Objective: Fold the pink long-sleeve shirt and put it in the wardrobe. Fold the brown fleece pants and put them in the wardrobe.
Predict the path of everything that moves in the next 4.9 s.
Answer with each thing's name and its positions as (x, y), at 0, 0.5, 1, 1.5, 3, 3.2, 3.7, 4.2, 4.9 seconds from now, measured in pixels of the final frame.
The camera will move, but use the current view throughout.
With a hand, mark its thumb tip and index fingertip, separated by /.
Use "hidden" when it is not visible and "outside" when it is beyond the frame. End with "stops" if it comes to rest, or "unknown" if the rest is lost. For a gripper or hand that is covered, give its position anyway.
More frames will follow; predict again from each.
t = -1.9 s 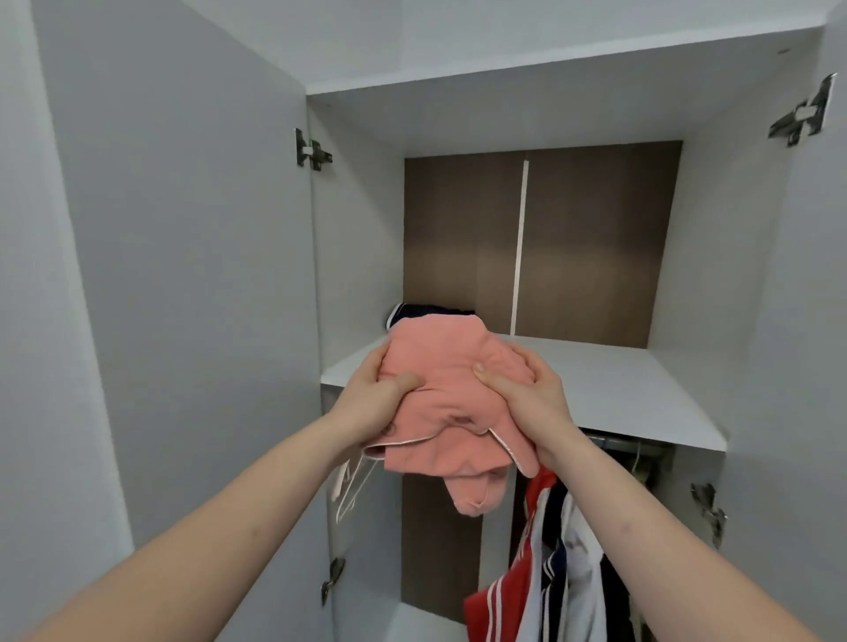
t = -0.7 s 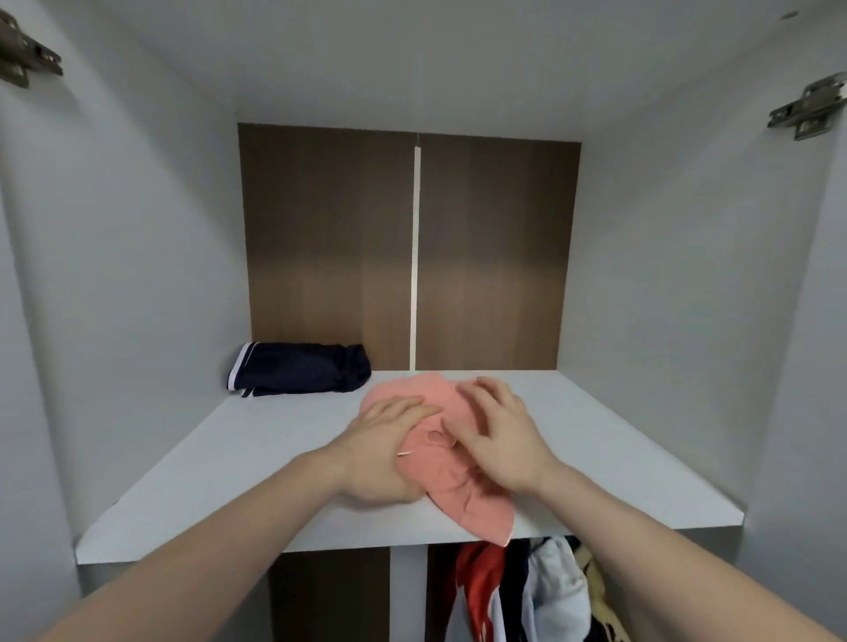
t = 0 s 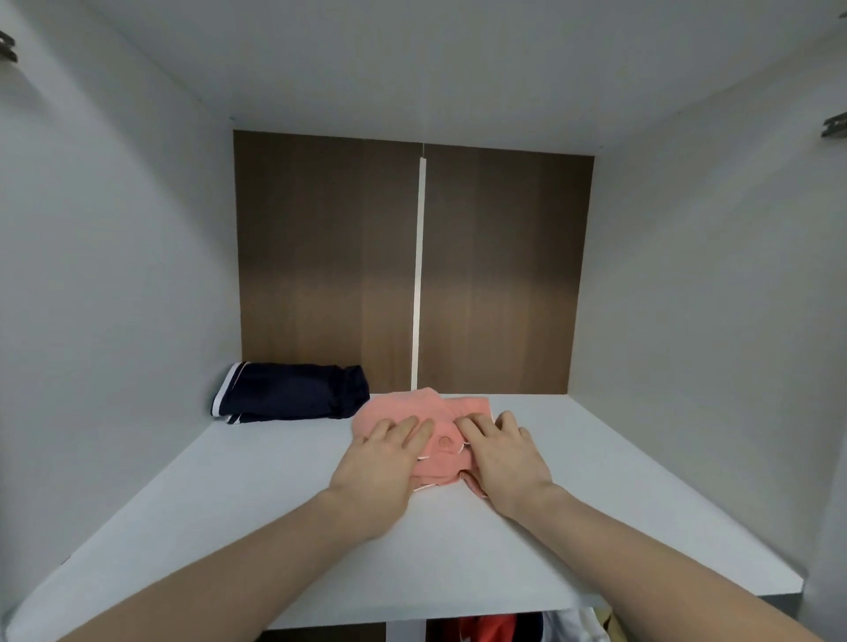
pink long-sleeve shirt: (430, 434) (434, 398) (419, 383) (424, 381) (436, 402) (436, 402) hidden hidden hidden
left hand: (417, 466)/(432, 410) (402, 433)/(420, 393) (388, 420)/(399, 377) (401, 415)/(398, 377) (407, 567)/(372, 508) outside/(345, 614) unknown
right hand: (465, 485)/(460, 435) (451, 450)/(451, 410) (430, 420)/(426, 384) (447, 410)/(442, 376) (422, 501)/(405, 483) (382, 564)/(357, 541) unknown

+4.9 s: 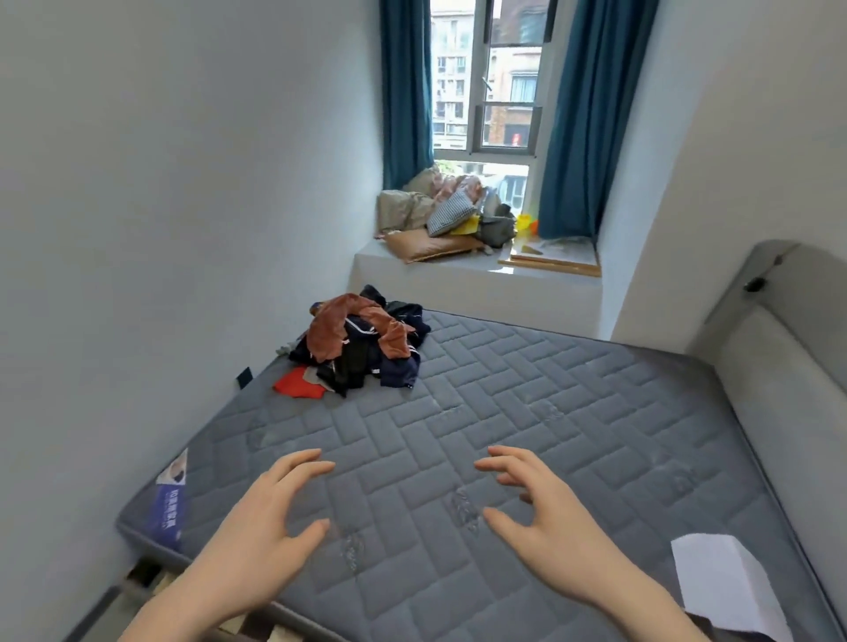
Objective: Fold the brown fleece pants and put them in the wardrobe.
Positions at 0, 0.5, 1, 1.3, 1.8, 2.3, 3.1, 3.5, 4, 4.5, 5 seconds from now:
brown fleece pants: (349, 315) (349, 315) (349, 315) (349, 315) (349, 315) (349, 315) (341, 324) (343, 356) (323, 403) (324, 424) (322, 429)
left hand: (326, 523)/(335, 473) (218, 425)/(226, 392) (220, 402)/(227, 381) (215, 408)/(221, 398) (252, 419)/(252, 412) (268, 430)/(261, 405) (268, 431)/(262, 405) (264, 424)/(264, 415) (259, 434)/(272, 425) (266, 475)/(274, 458) (257, 419)/(263, 416)
right hand: (479, 510)/(469, 471) (322, 406)/(319, 377) (309, 384)/(309, 364) (308, 394)/(315, 371) (307, 399)/(315, 386) (312, 376)/(324, 365) (299, 366)/(297, 366) (305, 410)/(306, 407) (270, 424)/(272, 416) (286, 387)/(280, 376) (297, 357)/(291, 348)

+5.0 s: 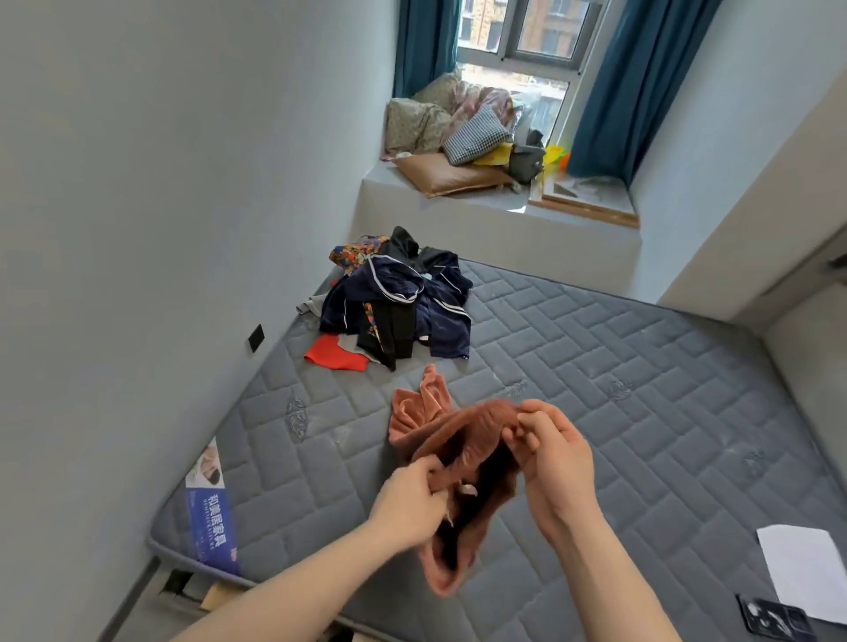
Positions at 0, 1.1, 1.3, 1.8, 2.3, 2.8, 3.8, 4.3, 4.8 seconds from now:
brown fleece pants: (450, 457) (368, 481) (376, 494) (414, 370) (501, 141) (475, 268) (487, 199) (464, 345) (429, 464)
left hand: (433, 492)/(442, 488) (308, 403)/(317, 394) (262, 429)/(277, 419) (316, 287)/(333, 285) outside (366, 48)/(391, 63) outside (376, 279)/(376, 276) (343, 501)/(346, 498)
right hand: (520, 420)/(520, 411) (447, 492)/(449, 486) (475, 506)/(471, 505) (532, 341)/(517, 343) outside (692, 104)/(672, 124) (709, 37)/(688, 27) (580, 338)/(566, 334) (484, 555)/(478, 556)

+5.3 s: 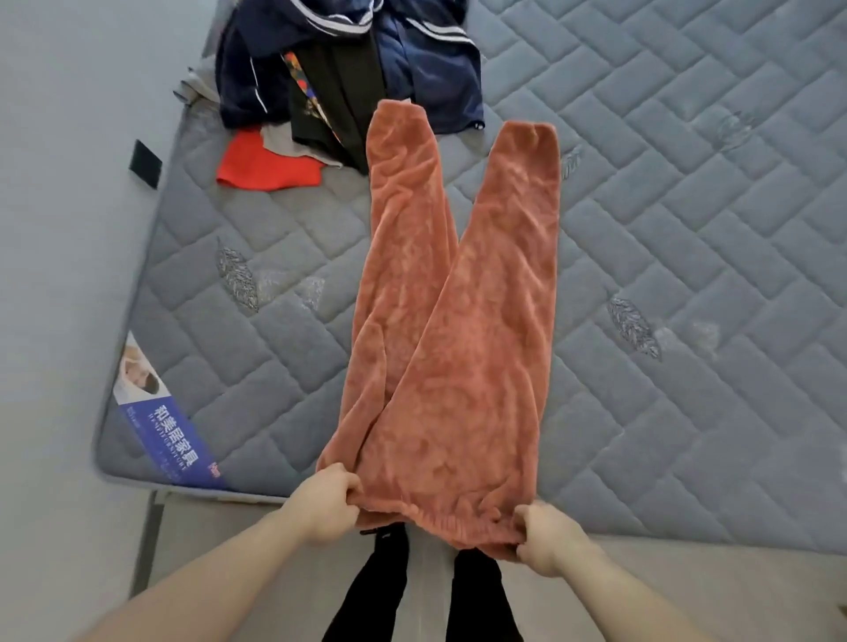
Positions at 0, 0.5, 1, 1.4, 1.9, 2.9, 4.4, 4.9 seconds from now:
brown fleece pants: (447, 351) (447, 352) (452, 362) (490, 346) (498, 348) (504, 313) (499, 258) (501, 244)
left hand: (352, 503)/(363, 497) (387, 539)/(374, 534) (391, 512)/(378, 454) (526, 511)/(536, 439) (500, 439)/(512, 429) (543, 297)/(565, 268) (458, 268)/(380, 228) (460, 267)/(383, 226)
right hand: (520, 543)/(522, 534) (493, 524)/(487, 521) (505, 474)/(498, 453) (578, 479)/(568, 463) (553, 442)/(554, 428) (554, 369)/(543, 372) (533, 215)/(552, 184) (530, 135)/(525, 143)

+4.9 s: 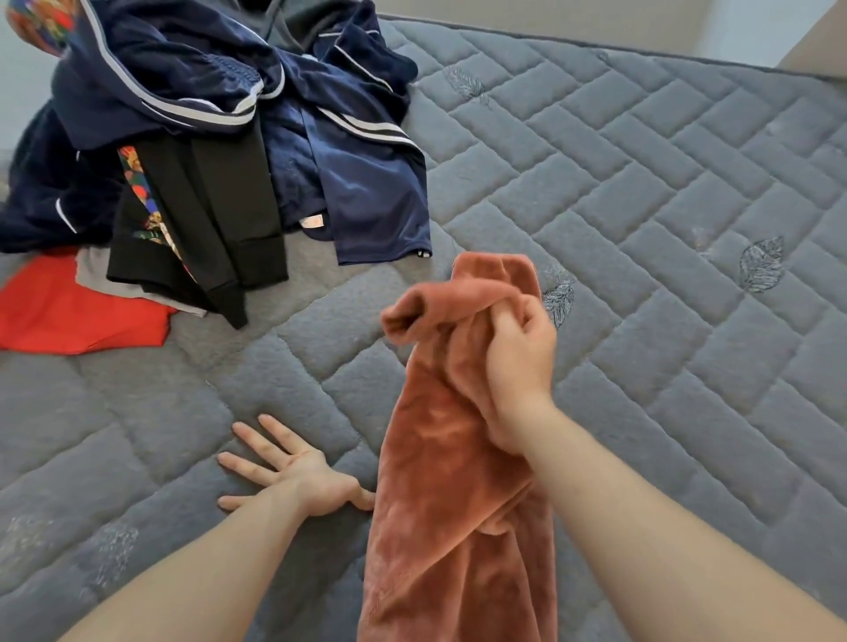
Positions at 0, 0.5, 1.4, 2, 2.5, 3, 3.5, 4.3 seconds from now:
brown fleece pants: (457, 496) (458, 479) (471, 573) outside outside outside outside (512, 607)
left hand: (387, 508)/(259, 422) (387, 508)/(256, 424) (395, 517)/(256, 429) outside outside outside outside outside/(420, 612)
right hand: (500, 297)/(493, 312) (506, 409)/(526, 413) (550, 569)/(565, 555) outside outside outside outside outside/(631, 636)

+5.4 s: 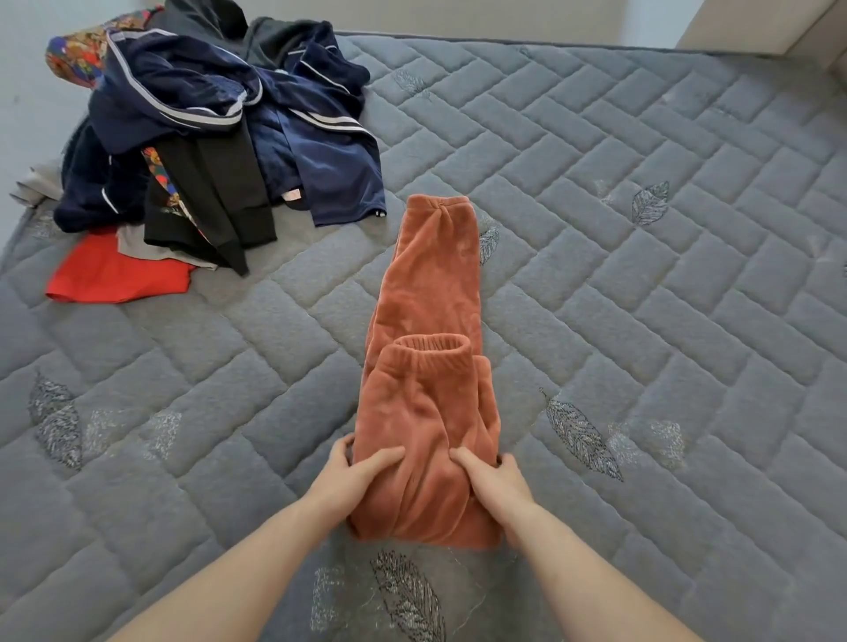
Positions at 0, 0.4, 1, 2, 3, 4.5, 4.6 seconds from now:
brown fleece pants: (426, 397) (420, 479) (408, 626) (438, 471) (453, 469) outside outside
left hand: (406, 451)/(367, 437) (374, 608)/(369, 585) outside (433, 427)/(389, 396) (431, 403)/(378, 341) (492, 612)/(428, 511) outside/(465, 604)
right hand: (450, 452)/(482, 456) (441, 595)/(451, 593) outside (520, 402)/(501, 420) (475, 412)/(511, 391) outside/(614, 620) outside

